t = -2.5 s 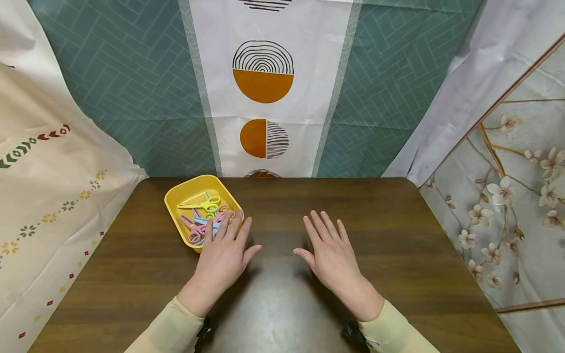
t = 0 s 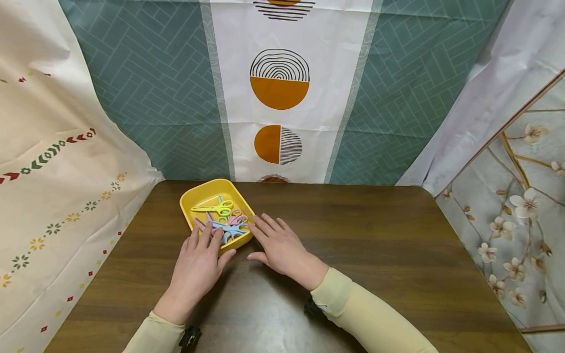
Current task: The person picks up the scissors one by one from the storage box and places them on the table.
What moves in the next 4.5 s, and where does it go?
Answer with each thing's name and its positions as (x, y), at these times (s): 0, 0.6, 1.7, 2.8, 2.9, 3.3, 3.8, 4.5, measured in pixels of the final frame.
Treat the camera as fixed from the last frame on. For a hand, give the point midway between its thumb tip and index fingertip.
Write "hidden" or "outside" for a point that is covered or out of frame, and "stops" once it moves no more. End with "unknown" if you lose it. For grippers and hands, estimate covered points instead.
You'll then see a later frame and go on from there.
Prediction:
yellow plastic storage box: (218, 215) (223, 214) (241, 214) (261, 218) (263, 218) (270, 220) (277, 222) (284, 225)
left hand: (225, 241) (228, 242) (242, 242) (257, 245) (259, 245) (265, 246) (272, 248) (279, 250)
right hand: (245, 241) (249, 243) (265, 250) (280, 259) (282, 260) unknown

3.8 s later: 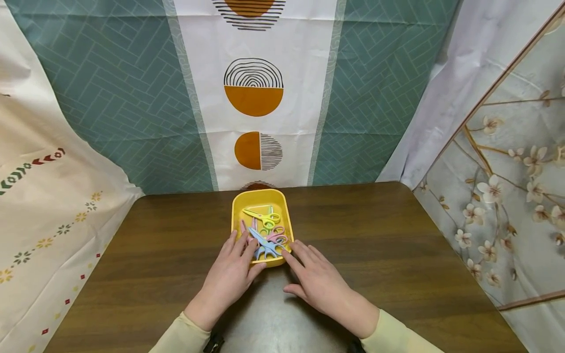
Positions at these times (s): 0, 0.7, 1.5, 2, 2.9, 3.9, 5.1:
yellow plastic storage box: (261, 227) (268, 230) (273, 231) stops
right hand: (280, 272) (286, 272) (293, 260) (293, 263) (292, 243) (280, 236) (280, 239)

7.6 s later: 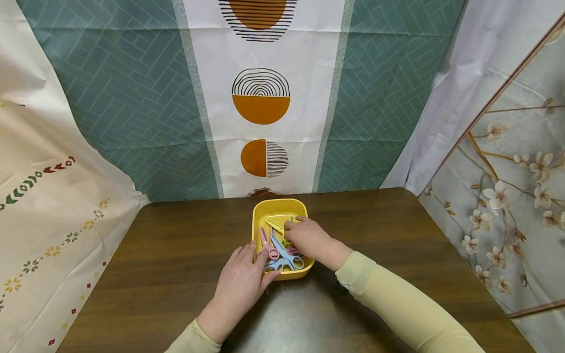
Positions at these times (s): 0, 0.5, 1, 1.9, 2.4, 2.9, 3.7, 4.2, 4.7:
yellow scissors: (282, 230) (281, 232) (282, 232) (317, 217) (341, 216) (350, 224) (346, 230) stops
right hand: (288, 242) (282, 243) (282, 235) (318, 221) (341, 218) (350, 224) (345, 246) (343, 248) (343, 253)

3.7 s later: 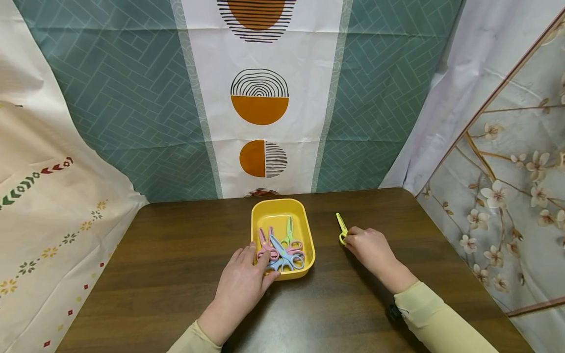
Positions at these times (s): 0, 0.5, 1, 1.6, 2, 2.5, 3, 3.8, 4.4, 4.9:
yellow scissors: (344, 230) (343, 231) (344, 231) (344, 232) (352, 227) (366, 222) (383, 219) (400, 216) (404, 216) (407, 215)
right hand: (343, 246) (342, 248) (341, 253) (341, 258) (346, 253) (359, 246) (374, 240) (391, 235) (396, 234) (399, 234)

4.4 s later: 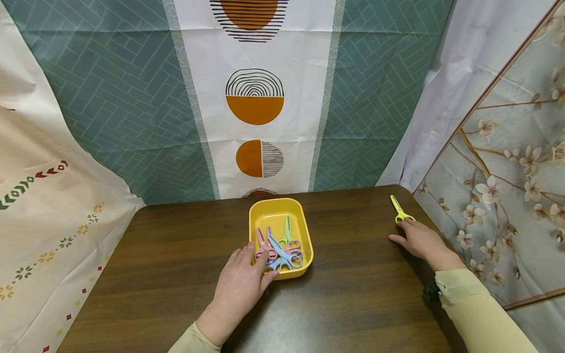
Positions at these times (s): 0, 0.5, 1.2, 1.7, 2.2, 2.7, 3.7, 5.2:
right hand: (393, 232) (396, 231) (400, 229) (401, 230) (398, 225) (371, 223) (307, 241) (284, 262)

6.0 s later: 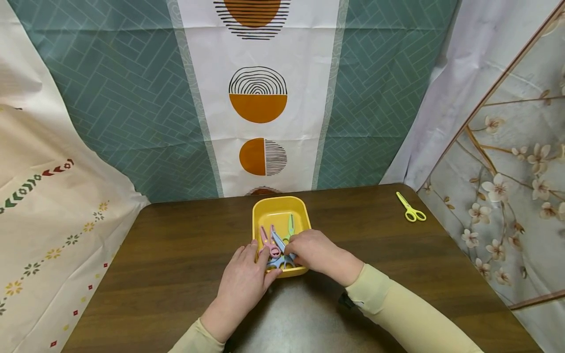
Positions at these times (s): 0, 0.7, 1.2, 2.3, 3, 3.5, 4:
light blue scissors: (283, 249) (286, 241) (285, 239) (285, 240) (285, 233) (296, 223) (313, 216)
right hand: (288, 262) (286, 257) (285, 257) (288, 260) (285, 255) (292, 245) (308, 234)

